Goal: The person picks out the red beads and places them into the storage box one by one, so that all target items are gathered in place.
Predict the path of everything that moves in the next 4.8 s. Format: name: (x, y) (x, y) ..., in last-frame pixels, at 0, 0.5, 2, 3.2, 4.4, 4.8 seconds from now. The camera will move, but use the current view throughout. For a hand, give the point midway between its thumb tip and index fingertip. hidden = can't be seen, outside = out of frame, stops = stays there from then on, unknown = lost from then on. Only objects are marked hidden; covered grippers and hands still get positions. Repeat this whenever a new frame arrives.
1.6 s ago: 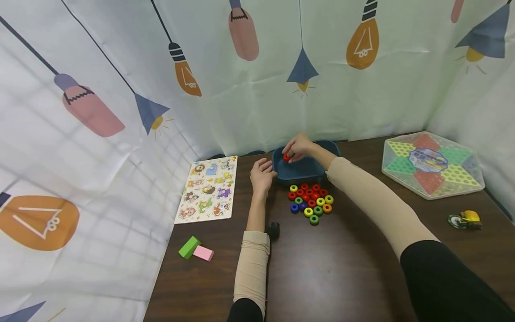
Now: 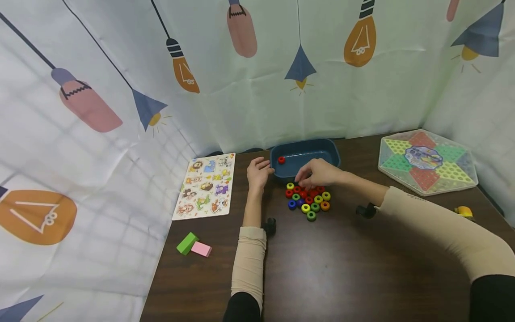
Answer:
red bead: (303, 194) (302, 193) (288, 159) stops
right hand: (292, 184) (292, 195) (281, 154) (287, 168) (302, 201) (302, 203)

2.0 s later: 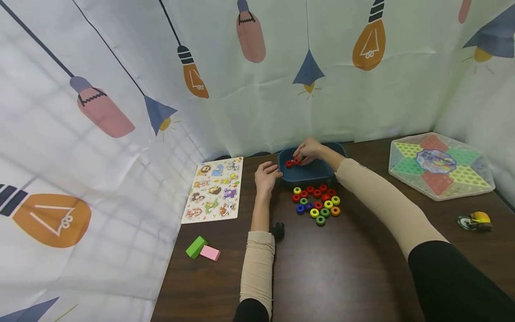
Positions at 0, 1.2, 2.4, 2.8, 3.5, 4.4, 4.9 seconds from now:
red bead: (319, 206) (319, 206) (319, 209) (320, 210) (313, 190) (304, 161) (301, 160)
right hand: (289, 158) (296, 172) (311, 205) (311, 207) (305, 184) (298, 158) (301, 158)

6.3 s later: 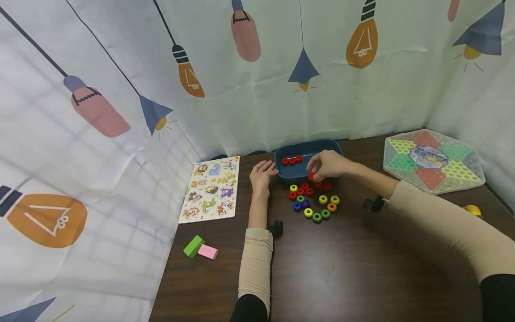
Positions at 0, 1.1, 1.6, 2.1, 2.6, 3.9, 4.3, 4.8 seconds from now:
red bead: (312, 177) (303, 156) stops
red bead: (327, 186) (327, 186) (327, 186) (328, 186) (326, 190) (310, 155) stops
right hand: (305, 177) (302, 156) (309, 163) (319, 187) (318, 187) (305, 152) (302, 154) (310, 182)

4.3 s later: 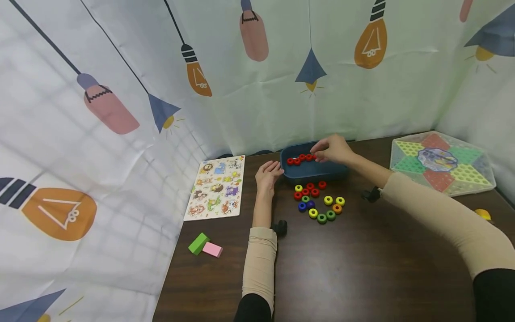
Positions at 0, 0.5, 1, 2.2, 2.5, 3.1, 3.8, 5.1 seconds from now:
red bead: (322, 184) (322, 184) (322, 191) (291, 163) (291, 166) stops
red bead: (315, 192) (315, 192) (315, 192) (315, 192) (315, 192) (315, 192) (312, 196) (300, 166)
right hand: (308, 154) (316, 182) (313, 190) (281, 160) (281, 164) (288, 170) (303, 195) (293, 162)

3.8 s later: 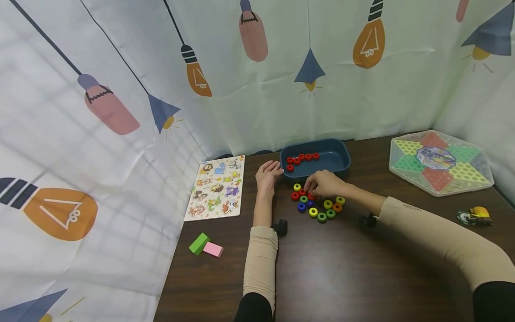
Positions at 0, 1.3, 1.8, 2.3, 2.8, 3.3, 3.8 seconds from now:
red bead: (311, 195) (299, 165) stops
right hand: (302, 195) (292, 162) (291, 170) (290, 189) (292, 193) stops

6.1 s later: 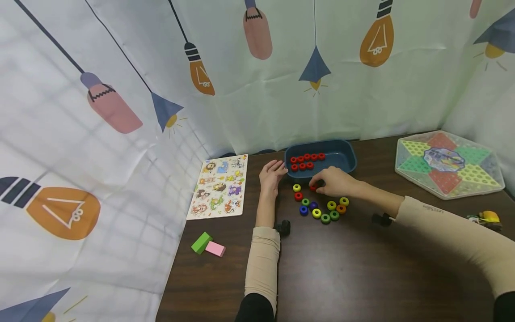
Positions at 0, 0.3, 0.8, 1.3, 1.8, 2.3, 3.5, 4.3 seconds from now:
red bead: (313, 187) (314, 188) (315, 194) (315, 163) (316, 162) hidden hidden (315, 162)
red bead: (299, 196) (299, 196) (299, 196) (299, 196) (299, 196) (299, 196) (308, 169) (323, 161)
right hand: (307, 190) (307, 193) (304, 196) (306, 163) (309, 162) (298, 168) (298, 171) (320, 162)

